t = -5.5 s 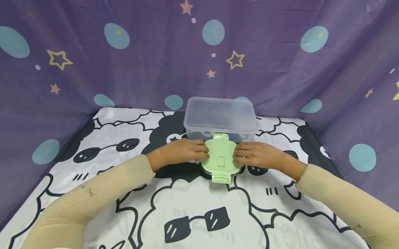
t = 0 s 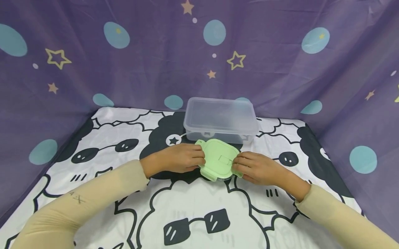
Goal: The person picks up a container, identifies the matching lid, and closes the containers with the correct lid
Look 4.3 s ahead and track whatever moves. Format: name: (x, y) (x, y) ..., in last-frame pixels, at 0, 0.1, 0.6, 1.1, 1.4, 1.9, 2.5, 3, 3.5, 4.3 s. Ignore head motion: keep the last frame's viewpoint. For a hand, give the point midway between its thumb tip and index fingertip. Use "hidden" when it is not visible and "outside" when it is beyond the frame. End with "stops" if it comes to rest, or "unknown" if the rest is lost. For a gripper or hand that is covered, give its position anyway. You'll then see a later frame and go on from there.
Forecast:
left hand: (196, 165) (197, 165) (202, 171) (198, 167) (194, 159) (193, 161) (196, 161) stops
right hand: (232, 171) (233, 171) (237, 164) (238, 165) (238, 164) (237, 162) (236, 164) (236, 164) (232, 161) (231, 162)

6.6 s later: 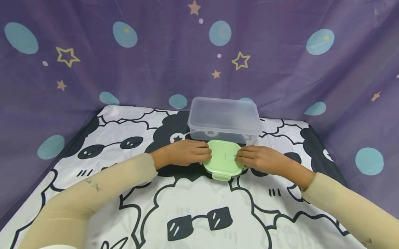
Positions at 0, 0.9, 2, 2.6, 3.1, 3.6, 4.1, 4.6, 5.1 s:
small food container with green lid: (224, 158) (224, 158) (219, 158) (206, 157) (196, 155) (185, 153) (177, 151) (171, 148) (169, 142)
left hand: (203, 159) (205, 172) (198, 168) (185, 169) (173, 167) (163, 165) (155, 163) (149, 159) (147, 152)
right hand: (236, 163) (231, 175) (224, 173) (212, 171) (201, 170) (191, 167) (182, 164) (176, 161) (173, 155)

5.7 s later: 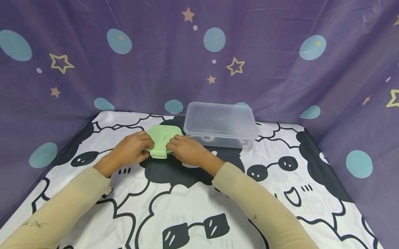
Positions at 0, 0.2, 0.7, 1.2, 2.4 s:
small food container with green lid: (163, 140) (164, 138) (165, 131) (166, 128) hidden
left hand: (143, 149) (143, 146) (145, 139) (146, 135) unknown
right hand: (167, 151) (167, 148) (167, 140) (167, 136) unknown

